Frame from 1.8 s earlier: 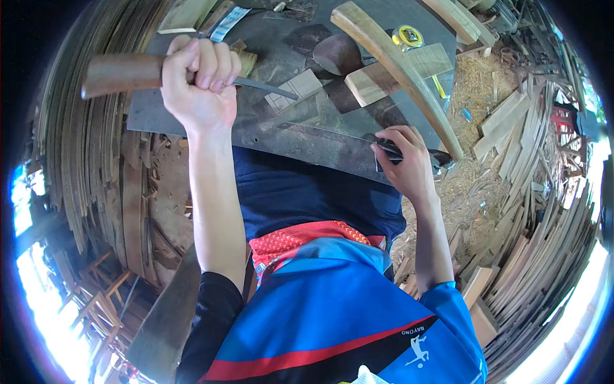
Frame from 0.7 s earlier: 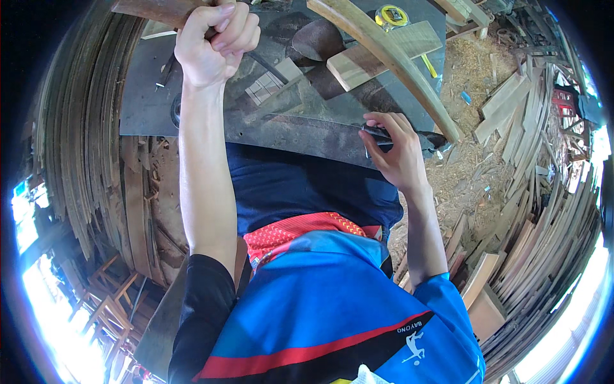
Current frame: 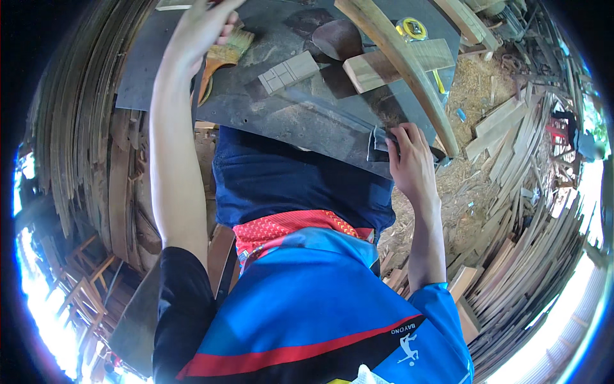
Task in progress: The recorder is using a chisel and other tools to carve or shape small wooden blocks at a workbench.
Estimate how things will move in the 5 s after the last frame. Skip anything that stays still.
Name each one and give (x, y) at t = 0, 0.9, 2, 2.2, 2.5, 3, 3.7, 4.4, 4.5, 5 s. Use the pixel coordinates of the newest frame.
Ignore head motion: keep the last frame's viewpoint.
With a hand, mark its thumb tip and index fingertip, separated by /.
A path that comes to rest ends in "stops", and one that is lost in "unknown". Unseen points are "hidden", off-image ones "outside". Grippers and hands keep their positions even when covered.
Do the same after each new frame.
saw blade with a cloth-wrapped grip: (345, 117) (355, 95) (317, 82) stops
left hand: outside (284, 48)/(267, 33) (297, 89)/(285, 64) stops
right hand: (389, 142)/(392, 133) (366, 141)/(373, 145) (336, 127)/(346, 129) (336, 130)/(345, 131) (337, 129)/(347, 130) (332, 130)/(343, 131) (335, 128)/(346, 130) (334, 126)/(346, 128) (334, 126)/(346, 129) (337, 132)/(349, 132)

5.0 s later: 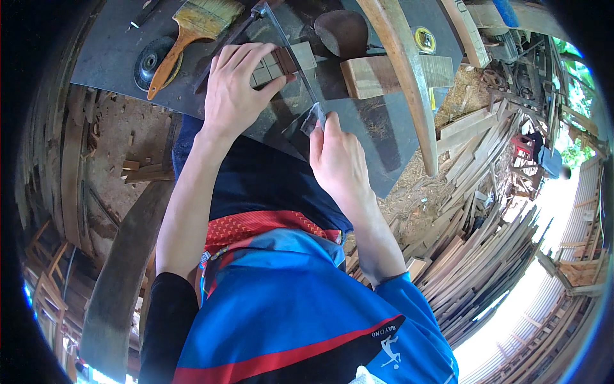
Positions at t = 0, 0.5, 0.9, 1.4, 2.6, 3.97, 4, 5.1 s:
small wooden block marked with grid lines: (282, 63) (285, 72) (284, 71) (286, 71) stops
left hand: (278, 76)/(269, 45) (278, 87)/(275, 56) (280, 86)/(276, 57) (278, 86)/(276, 55) (281, 84)/(277, 56) (279, 87)/(275, 58) (279, 87)/(274, 58) (293, 93)/(284, 59)
right hand: (315, 130)/(327, 130) (315, 136)/(327, 139) (313, 137)/(324, 138) (313, 136)/(324, 139) (312, 131)/(323, 134) (308, 119)/(321, 124) stops

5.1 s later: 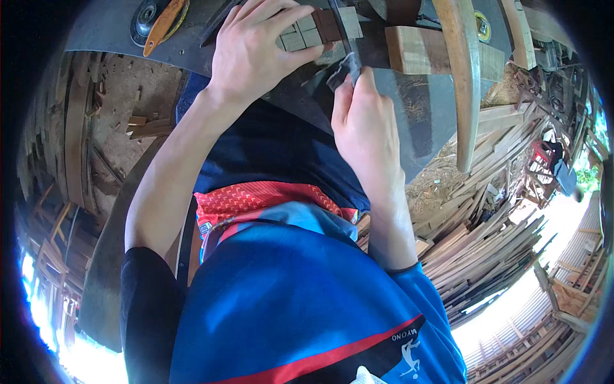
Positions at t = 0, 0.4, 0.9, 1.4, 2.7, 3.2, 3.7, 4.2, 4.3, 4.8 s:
saw blade with a cloth-wrapped grip: (342, 28) (341, 28) (344, 41) hidden (351, 51) (340, 24) (341, 38) (345, 60) (347, 37) (344, 25)
left hand: (322, 51)/(314, 10) (317, 52)/(309, 13) (320, 49)/(315, 11) (311, 46)/(307, 13) (313, 47)/(309, 14) (310, 44)/(308, 9) (316, 51)/(308, 9) (313, 52)/(303, 11) (314, 48)/(305, 12) (314, 44)/(306, 8)
right hand: (341, 84)/(353, 90) (339, 85)/(353, 92) (343, 96)/(355, 104) unknown

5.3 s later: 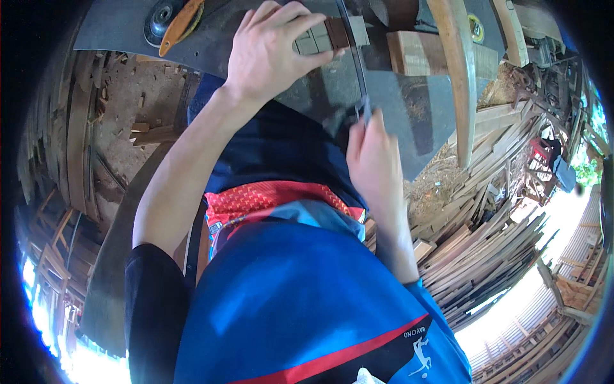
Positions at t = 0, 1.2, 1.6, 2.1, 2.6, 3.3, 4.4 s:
saw blade with a cloth-wrapped grip: (358, 65) (382, 54) (365, 57) (357, 39) (359, 38) (361, 30) (362, 40)
small wooden block marked with grid lines: (330, 36) (334, 33) (335, 33) (337, 34) stops
left hand: (335, 52)/(325, 13) (328, 49)/(325, 16) (326, 48)/(326, 16) (332, 49)/(326, 16) (341, 49)/(331, 12) (355, 48)/(350, 8) (333, 50)/(326, 18)
right hand: (355, 120)/(364, 126) (374, 107)/(379, 113) (364, 109)/(371, 116) (357, 89)/(369, 96) (357, 89)/(367, 97) (359, 80)/(368, 89) (363, 93)/(372, 101)

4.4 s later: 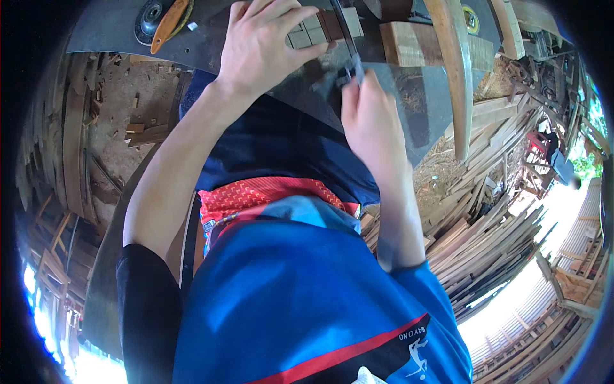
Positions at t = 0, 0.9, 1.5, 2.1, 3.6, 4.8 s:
small wooden block marked with grid lines: (323, 28) (320, 28) (317, 24) hidden (332, 46) (329, 36)
right hand: (349, 87)/(359, 95) (340, 82)/(347, 87) (340, 99)/(348, 105) (338, 85)/(347, 90) (344, 86)/(351, 95) (343, 82)/(354, 84)

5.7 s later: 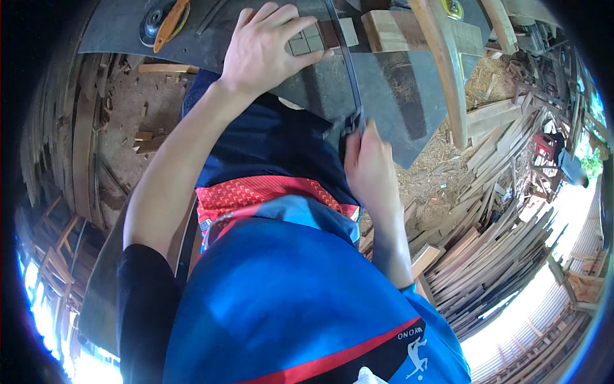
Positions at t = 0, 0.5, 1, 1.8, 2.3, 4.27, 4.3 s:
saw blade with a cloth-wrapped grip: (352, 82) (341, 34) (350, 86) (358, 66) (311, 74) (306, 44) (306, 42)
small wooden block marked with grid lines: (321, 36) (325, 36) (316, 41) (282, 42) (268, 46) (282, 46) (284, 47)
left hand: (326, 53)/(316, 19) (317, 54)/(309, 22) (318, 56)/(307, 25) (282, 59)/(263, 30) (271, 62)/(249, 35) (286, 62)/(270, 33) (286, 63)/(272, 34)
right hand: (344, 123)/(352, 125) (341, 82)/(351, 89) (355, 141)/(359, 142) (357, 125)/(360, 130) (346, 125)/(348, 129) (322, 91)/(330, 98) (322, 89)/(330, 95)

